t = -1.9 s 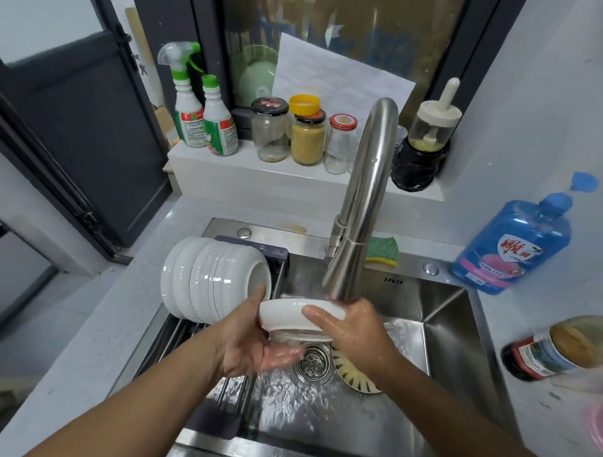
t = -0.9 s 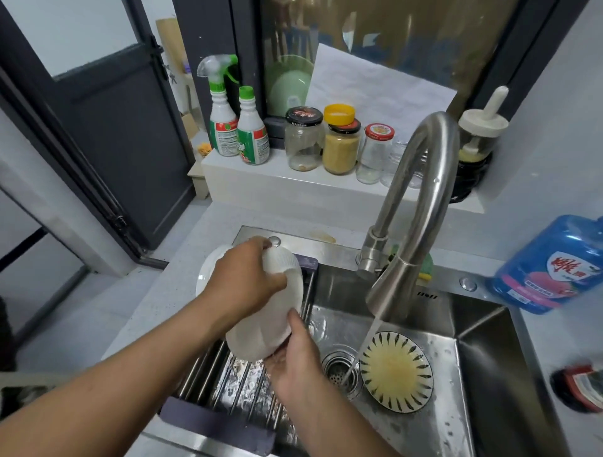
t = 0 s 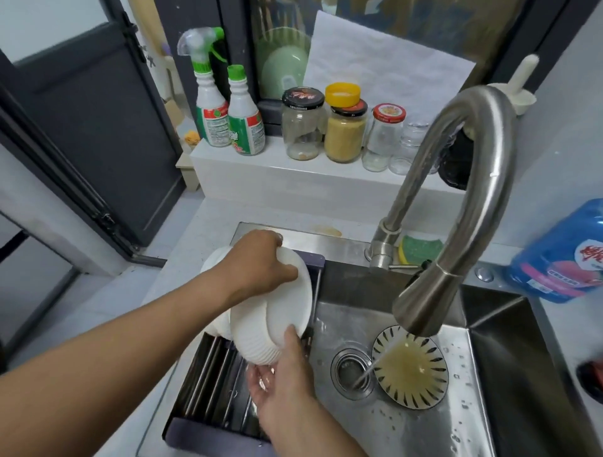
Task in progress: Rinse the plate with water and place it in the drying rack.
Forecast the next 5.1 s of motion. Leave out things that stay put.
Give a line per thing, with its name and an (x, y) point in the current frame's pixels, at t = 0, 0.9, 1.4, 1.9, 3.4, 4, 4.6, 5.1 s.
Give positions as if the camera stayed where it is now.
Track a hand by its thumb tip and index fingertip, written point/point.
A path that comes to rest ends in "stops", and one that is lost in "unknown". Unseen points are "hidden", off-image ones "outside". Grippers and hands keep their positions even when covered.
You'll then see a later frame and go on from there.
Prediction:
white ribbed plate: (271, 311) (252, 342) (260, 342) (259, 345) (246, 340) stops
white plate with blue striped rim: (410, 367) (410, 367) (410, 367) (410, 367) (403, 366) (386, 375) (394, 352) (392, 345)
left hand: (291, 269)/(278, 262) (250, 335)/(268, 296) (258, 336)/(269, 296) (264, 343)/(271, 295) (365, 366)/(375, 374) (369, 377)/(375, 384) (354, 343)/(381, 347) (351, 310)/(380, 325)
right hand: (285, 323)/(271, 336) (252, 367)/(250, 363) (258, 367)/(258, 360) (274, 352)/(274, 350) (431, 385)/(435, 386) (428, 397)/(417, 395) (364, 351)/(357, 329) (408, 357)/(401, 322)

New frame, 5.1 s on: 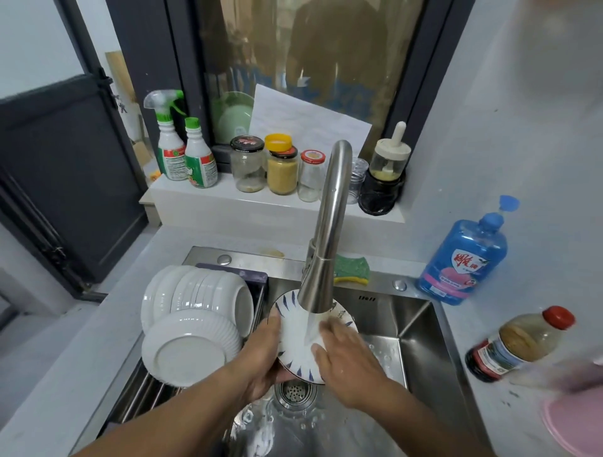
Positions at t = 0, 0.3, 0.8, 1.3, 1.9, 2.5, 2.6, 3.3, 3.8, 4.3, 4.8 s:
white plate with blue striped rim: (311, 336) (324, 338) (307, 346) (294, 370) (287, 339) (293, 353) (291, 347) (314, 332) (321, 337) (303, 330) (298, 326)
left hand: (275, 306)/(300, 319) (275, 306)/(304, 331) (278, 297)/(299, 325) (293, 328)/(294, 335) (262, 320)/(272, 325) (277, 318)/(276, 329) (265, 306)/(272, 320) (291, 313)/(313, 324) (268, 314)/(301, 329) (272, 324)/(281, 332) (309, 363)/(310, 352)
right hand: (317, 339)/(321, 319) (280, 345)/(268, 321) (313, 339)/(317, 337) (286, 290)/(289, 304) (321, 313)/(311, 319) (286, 298)/(290, 298) (289, 293)/(297, 300) (286, 352)/(292, 348) (277, 337)/(265, 316) (335, 313)/(346, 302) (318, 344)/(315, 345)

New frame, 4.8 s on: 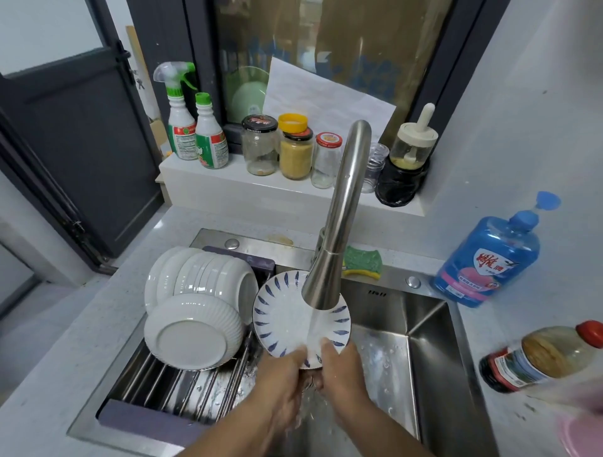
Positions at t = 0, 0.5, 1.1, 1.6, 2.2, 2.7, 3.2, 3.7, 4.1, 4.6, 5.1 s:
white plate with blue striped rim: (301, 319) (292, 317) (307, 342) (291, 355) (300, 345) (278, 341) (200, 322) (190, 337) (192, 336) (192, 333) (202, 339)
left hand: (311, 358)/(313, 346) (295, 354)/(292, 327) (305, 379)/(305, 327) (297, 329)/(303, 323) (285, 334)/(295, 320) (255, 339)/(246, 307) (179, 328)/(174, 278) (162, 354)/(155, 314) (166, 352)/(152, 317) (171, 342)/(152, 306) (242, 316)/(252, 307)
right hand: (322, 339)/(319, 340) (318, 332)/(311, 336) (343, 342)/(332, 348) (295, 309)/(297, 308) (297, 300)/(308, 293) (327, 317)/(305, 325) (230, 338)/(247, 319) (210, 359)/(226, 350) (212, 359)/(229, 355) (211, 356)/(233, 342) (297, 341)/(285, 345)

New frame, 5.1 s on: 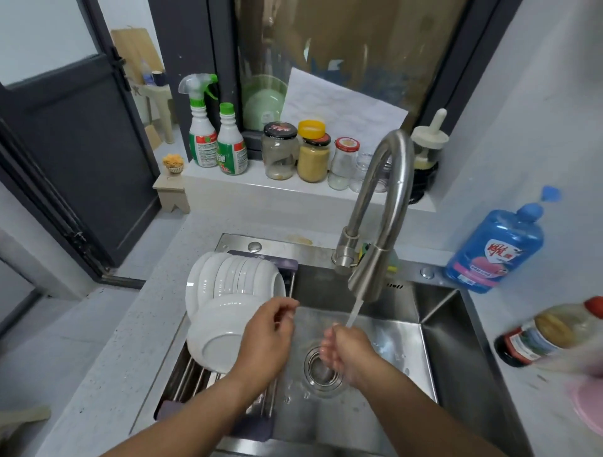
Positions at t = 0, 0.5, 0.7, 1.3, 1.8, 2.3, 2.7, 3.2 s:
steel gooseneck faucet spout: (391, 212) (391, 212) (391, 212) (391, 212) (391, 212) (395, 207) (427, 209) (417, 216)
steel faucet handle: (345, 261) (346, 259) (346, 258) (348, 255) (354, 258) (360, 261) stops
left hand: (289, 313)/(298, 304) (365, 268)/(357, 266) (356, 265)/(344, 259) (345, 258)/(335, 253) (350, 262)/(341, 249) (354, 257)/(350, 252) (362, 265)/(355, 257) (357, 259)/(353, 258)
right hand: (333, 334)/(325, 338) (342, 313)/(339, 313) (334, 317)/(330, 313) (371, 355)/(372, 363) (379, 295)/(380, 319) (380, 238)/(388, 231) (422, 238)/(422, 223) (440, 247)/(410, 264)

